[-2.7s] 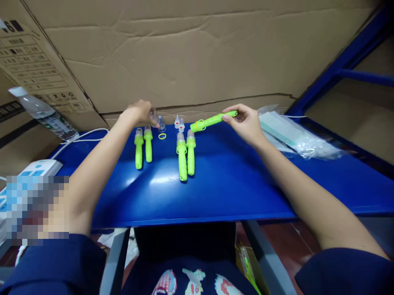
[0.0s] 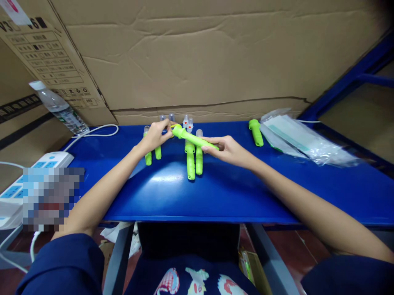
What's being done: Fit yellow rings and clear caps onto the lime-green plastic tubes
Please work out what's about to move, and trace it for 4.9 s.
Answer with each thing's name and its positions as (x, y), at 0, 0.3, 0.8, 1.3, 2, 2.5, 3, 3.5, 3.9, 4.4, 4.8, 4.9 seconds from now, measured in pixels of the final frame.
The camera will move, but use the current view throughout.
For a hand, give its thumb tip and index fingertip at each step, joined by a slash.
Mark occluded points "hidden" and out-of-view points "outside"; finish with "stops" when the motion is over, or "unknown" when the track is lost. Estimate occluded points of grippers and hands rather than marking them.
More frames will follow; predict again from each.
lime-green plastic tube: (195, 139) (220, 122) (248, 126) stops
lime-green plastic tube: (199, 159) (199, 159) (199, 159) (199, 159) (220, 142) (209, 135) (210, 129) (217, 123) (220, 121) (219, 124) stops
clear plastic cap: (199, 133) (199, 133) (199, 133) (199, 133) (204, 122) (181, 135) (181, 136) (176, 134) (163, 128) hidden hidden hidden
yellow ring: (173, 128) (173, 131) (172, 135) stops
yellow ring: (199, 140) (199, 140) (199, 140) (203, 135) (209, 128) (190, 135) (190, 133) (197, 126) (200, 125) (199, 128) stops
small white light insert: hidden hidden hidden hidden hidden hidden hidden (183, 131) (168, 125) (183, 126) stops
left hand: (169, 130)/(169, 132) (167, 134)/(167, 136) (171, 134)/(169, 136) (202, 147)/(203, 138) (196, 140)/(202, 124) (189, 142)/(183, 130) (189, 142)/(180, 136) (184, 137)/(181, 126) (171, 131)/(162, 125) (178, 130)/(183, 119) (178, 122)/(185, 117) (178, 119)/(183, 112)
right hand: (201, 151)/(193, 145) (222, 128)/(221, 128) (247, 132)/(249, 134) (223, 133)/(225, 133) (214, 143)/(215, 133) (213, 131)/(221, 144) (214, 130)/(219, 120) (223, 121)/(229, 117) (225, 119)/(230, 117) (224, 121)/(229, 118) stops

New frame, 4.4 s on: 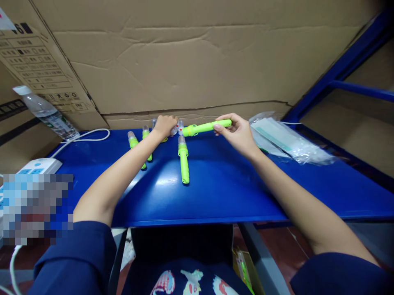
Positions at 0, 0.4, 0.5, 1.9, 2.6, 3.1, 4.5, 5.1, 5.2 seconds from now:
lime-green plastic tube: (207, 127) (207, 128) (206, 128) (198, 137) (198, 137) (194, 137) (184, 142) (226, 126) (227, 127)
clear plastic cap: hidden hidden hidden (164, 138) (155, 127) stops
yellow ring: (189, 131) (188, 132) (188, 132) (182, 142) (182, 143) (179, 140) (164, 133) stops
left hand: (170, 134)/(175, 122) (170, 125)/(176, 120) (169, 123)/(174, 116) (165, 135)/(166, 130) (156, 123)/(153, 126) (186, 144)/(180, 136) (163, 136)/(160, 137) (165, 136)/(162, 139) (164, 138)/(162, 140)
right hand: (211, 125)/(216, 121) (212, 127)/(216, 122) (212, 128)/(215, 123) (202, 137)/(207, 130) (201, 138)/(206, 131) (202, 135)/(204, 132) (188, 150)/(198, 146) (225, 128)/(230, 125) (226, 129)/(231, 126)

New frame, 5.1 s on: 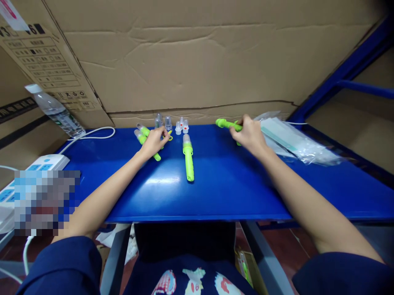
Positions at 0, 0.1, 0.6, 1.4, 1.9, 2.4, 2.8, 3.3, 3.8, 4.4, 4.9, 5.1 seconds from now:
lime-green plastic tube: (230, 125) (231, 126) (232, 131) (236, 139) stops
lime-green plastic tube: (189, 161) (189, 161) (189, 161) (203, 146) (200, 137) (217, 120) (218, 123) (219, 124) (218, 125) (208, 133) (200, 138) (195, 141)
clear plastic cap: (187, 138) (187, 138) (187, 138) (180, 146) (176, 145) (174, 142) (182, 128) (169, 113) (154, 122) stops
yellow ring: (169, 134) (169, 135) hidden hidden hidden hidden hidden (167, 143) stops
yellow ring: (187, 145) (187, 145) (187, 145) (189, 146) (185, 142) (201, 120) (200, 124) (198, 125) (197, 128) (188, 136) (181, 139) (178, 134)
small white light insert: hidden hidden hidden hidden hidden (179, 140) (183, 133) stops
left hand: (169, 135)/(166, 138) (169, 136)/(167, 139) (172, 142)/(179, 137) (185, 150)/(188, 141) (181, 144)/(182, 142) (180, 141)/(178, 135) (183, 137)/(184, 124) (177, 120)/(172, 107) (157, 134)/(157, 120) (194, 141)/(188, 136) (181, 142)/(182, 135) (176, 138)/(175, 139)
right hand: (229, 126)/(234, 124) (230, 128)/(236, 124) (231, 138)/(237, 136) (203, 149)/(211, 154) (207, 137)/(209, 132) (226, 117)/(228, 117) (222, 120)/(228, 117) (222, 120)/(226, 118) (220, 121)/(223, 120) (214, 127)/(214, 127) (205, 137)/(209, 135) (196, 148)/(205, 143)

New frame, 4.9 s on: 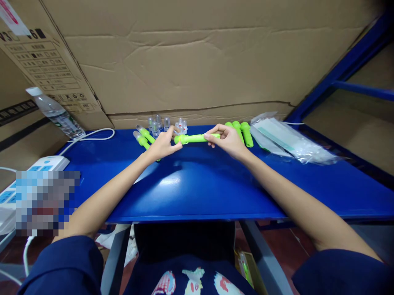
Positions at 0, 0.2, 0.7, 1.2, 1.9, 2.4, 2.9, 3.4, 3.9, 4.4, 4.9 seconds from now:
lime-green plastic tube: (197, 138) (192, 141) (189, 141) (204, 134) (223, 132) stops
lime-green plastic tube: (149, 137) (149, 137) (149, 137) (149, 137) (149, 137) (153, 142) (188, 148) (181, 148) (190, 143) (206, 130) (210, 126)
clear plastic cap: (139, 129) (139, 129) (139, 129) (139, 129) hidden hidden hidden hidden (167, 152) (166, 150) (166, 130)
yellow ring: (180, 140) (176, 135) (172, 133) (178, 140) (172, 142) stops
yellow ring: hidden hidden hidden hidden hidden hidden hidden hidden (175, 148) (192, 132) (194, 128)
small white light insert: hidden hidden hidden hidden hidden hidden hidden hidden hidden (178, 137) (173, 130)
left hand: (179, 143)/(180, 136) (175, 139)/(174, 140) (168, 137)/(167, 140) (175, 140)/(174, 145) (144, 139)/(150, 136) (148, 142)/(152, 139) (180, 149)/(182, 142) (183, 155)/(175, 140) (175, 156)/(179, 139) (178, 143)/(176, 141) (167, 134)/(168, 127)
right hand: (202, 138)/(207, 136) (194, 149)/(203, 144) (194, 147)/(201, 144) (214, 134)/(219, 131) (222, 139)/(226, 133) (222, 139)/(228, 131) (197, 135)/(195, 153) (192, 146)/(188, 148) (195, 143)/(202, 137) (214, 123)/(218, 125) (218, 119)/(222, 124)

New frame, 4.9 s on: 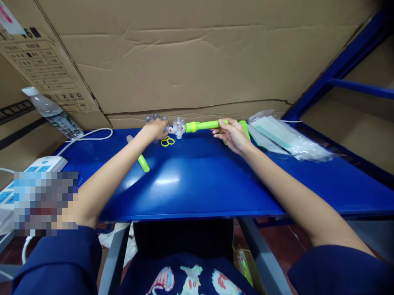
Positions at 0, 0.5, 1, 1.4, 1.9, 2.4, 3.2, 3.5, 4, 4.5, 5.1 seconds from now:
lime-green plastic tube: (207, 125) (205, 129) (205, 130) (202, 132) (197, 135) (193, 137) (178, 140) (183, 137) (204, 129) (213, 132) (214, 132)
clear plastic cap: (164, 129) (159, 132) (153, 134) (153, 137) (151, 133) stops
clear plastic cap: (130, 138) (130, 138) (130, 138) (130, 138) (130, 138) (130, 138) (130, 138) (130, 138) (130, 138) (129, 142) (128, 146)
yellow ring: (192, 127) (189, 134) (189, 134) (187, 137) (183, 138) (178, 140) (169, 130) (168, 131) (168, 136) (168, 140) (168, 140)
left hand: (165, 133)/(165, 126) (169, 129)/(173, 121) (151, 142)/(153, 132) (150, 141)/(158, 128) (187, 143)/(180, 144) (178, 144)/(179, 140) (167, 134)/(165, 135) (166, 133)/(164, 135) (165, 140)/(162, 141) (143, 134)/(144, 134) (129, 155)/(139, 150)
right hand: (214, 118)/(219, 123) (210, 122)/(215, 125) (209, 123)/(214, 125) (207, 125)/(212, 127) (203, 127)/(207, 132) (202, 133)/(208, 136) (186, 144)/(197, 144) (195, 144)/(202, 143) (209, 131)/(217, 132) (214, 138)/(220, 129) (214, 140)/(221, 130)

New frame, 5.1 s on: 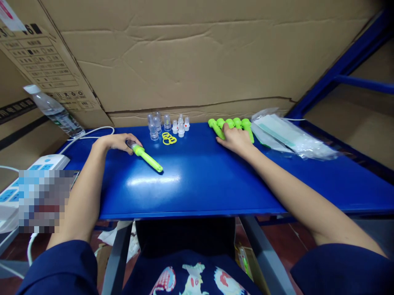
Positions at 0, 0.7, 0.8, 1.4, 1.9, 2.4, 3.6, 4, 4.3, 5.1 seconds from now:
lime-green plastic tube: (148, 158) (190, 143) (189, 139) (204, 128) (205, 128) (205, 129) (207, 125) (212, 119) (212, 119) (216, 113)
clear plastic cap: (130, 144) (163, 144) (162, 143) (147, 142) (163, 139) hidden hidden (181, 118) (188, 122) (190, 112)
small white light insert: hidden hidden hidden (155, 140) (171, 138) (180, 129) hidden (189, 126) (193, 130) (194, 133)
left hand: (131, 153)/(141, 148) (171, 144)/(161, 155) (171, 140)/(164, 152) (156, 137)/(147, 150) (173, 137)/(159, 145) (183, 137)/(180, 131) (191, 132)/(187, 123) (188, 123)/(184, 114) (192, 129)/(189, 121) (193, 119)/(191, 106)
right hand: (217, 138)/(224, 128) (194, 145)/(198, 144) (197, 139)/(199, 137) (213, 128)/(213, 127) (211, 126)/(213, 127) (211, 125)/(213, 127) (215, 122)/(218, 124) (222, 117)/(223, 119) (223, 118)/(223, 120) (228, 112)/(228, 118)

